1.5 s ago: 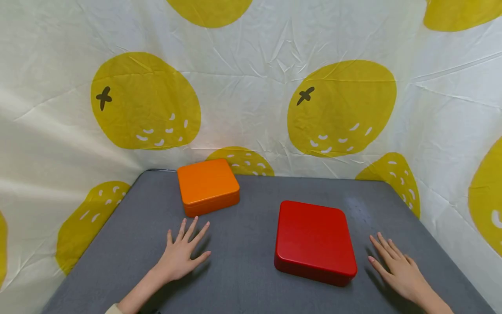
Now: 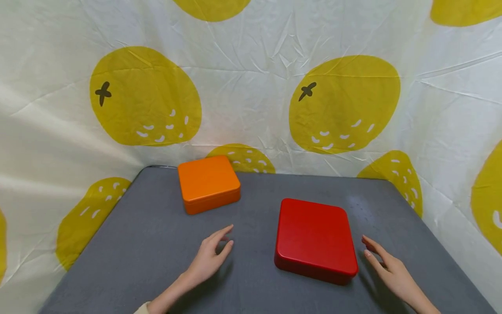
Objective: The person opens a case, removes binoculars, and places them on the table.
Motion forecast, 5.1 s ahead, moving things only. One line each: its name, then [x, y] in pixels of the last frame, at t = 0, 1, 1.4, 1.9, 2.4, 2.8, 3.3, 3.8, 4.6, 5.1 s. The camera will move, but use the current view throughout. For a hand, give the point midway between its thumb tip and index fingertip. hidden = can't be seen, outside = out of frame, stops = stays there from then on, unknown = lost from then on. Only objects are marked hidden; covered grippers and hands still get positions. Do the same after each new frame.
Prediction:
red square lid: [315, 235] [315, 235] [315, 235] [315, 235] [315, 234] [315, 233] [315, 230] [315, 229] [312, 228] [306, 228]
left hand: [239, 235] [260, 241] [269, 243] [274, 245] [274, 245] [273, 242] [276, 236] [283, 236] [281, 237] [273, 239]
right hand: [368, 245] [365, 242] [365, 250] [363, 253] [363, 254] [362, 253] [363, 249] [363, 251] [358, 250] [353, 251]

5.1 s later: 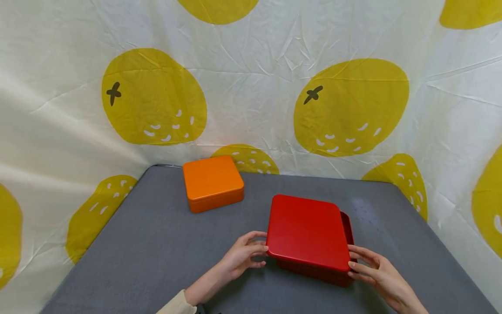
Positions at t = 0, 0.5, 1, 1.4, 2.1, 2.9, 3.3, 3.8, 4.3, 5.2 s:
red square lid: [307, 231] [293, 236] [278, 242] [265, 243] [239, 242] [231, 250] stops
left hand: [274, 241] [260, 251] [244, 254] [229, 258] [203, 257] [194, 263] [193, 265] [190, 265] stops
right hand: [355, 256] [340, 255] [325, 259] [314, 260] [296, 259] [288, 267] [288, 268] [288, 268] [286, 270] [287, 274]

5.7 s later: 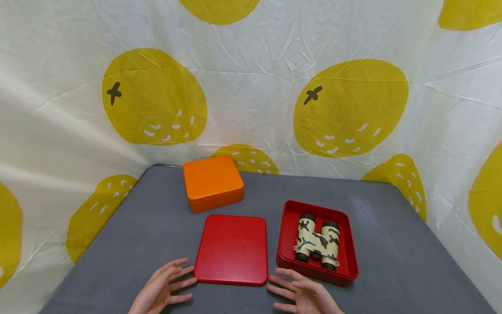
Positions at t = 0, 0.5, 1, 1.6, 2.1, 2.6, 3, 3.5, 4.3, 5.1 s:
left hand: [189, 265] [196, 265] [213, 255] [242, 257] [267, 276] [281, 281] [287, 281] [289, 273] stops
right hand: [288, 276] [292, 277] [306, 272] [328, 262] [338, 255] [337, 250] [325, 248] [320, 247] stops

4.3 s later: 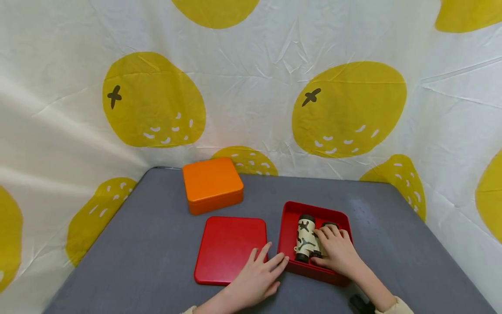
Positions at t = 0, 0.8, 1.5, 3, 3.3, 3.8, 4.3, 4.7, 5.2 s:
camouflage binoculars: [317, 242] [317, 241] [321, 240] [358, 256] [365, 260] [375, 260] [381, 265] stops
right hand: [317, 247] [318, 246] [323, 244] [361, 257] [368, 262] [379, 265] [387, 270] stops

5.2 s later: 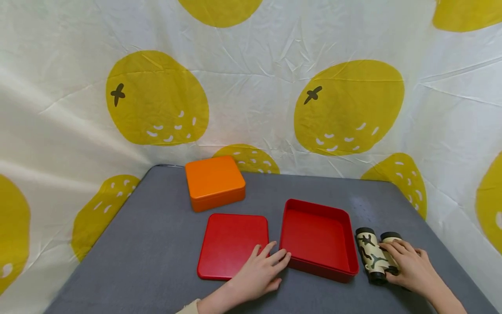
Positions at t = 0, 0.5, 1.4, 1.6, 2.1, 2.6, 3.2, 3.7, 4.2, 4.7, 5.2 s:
left hand: [292, 271] [292, 270] [285, 273] [281, 274] [266, 269] [242, 255] [213, 217] [196, 202] [184, 194] [187, 195] [191, 194]
right hand: [388, 263] [389, 263] [385, 257] [379, 253] [356, 247] [319, 247] [288, 233] [268, 213] [265, 192] [256, 183] [251, 182]

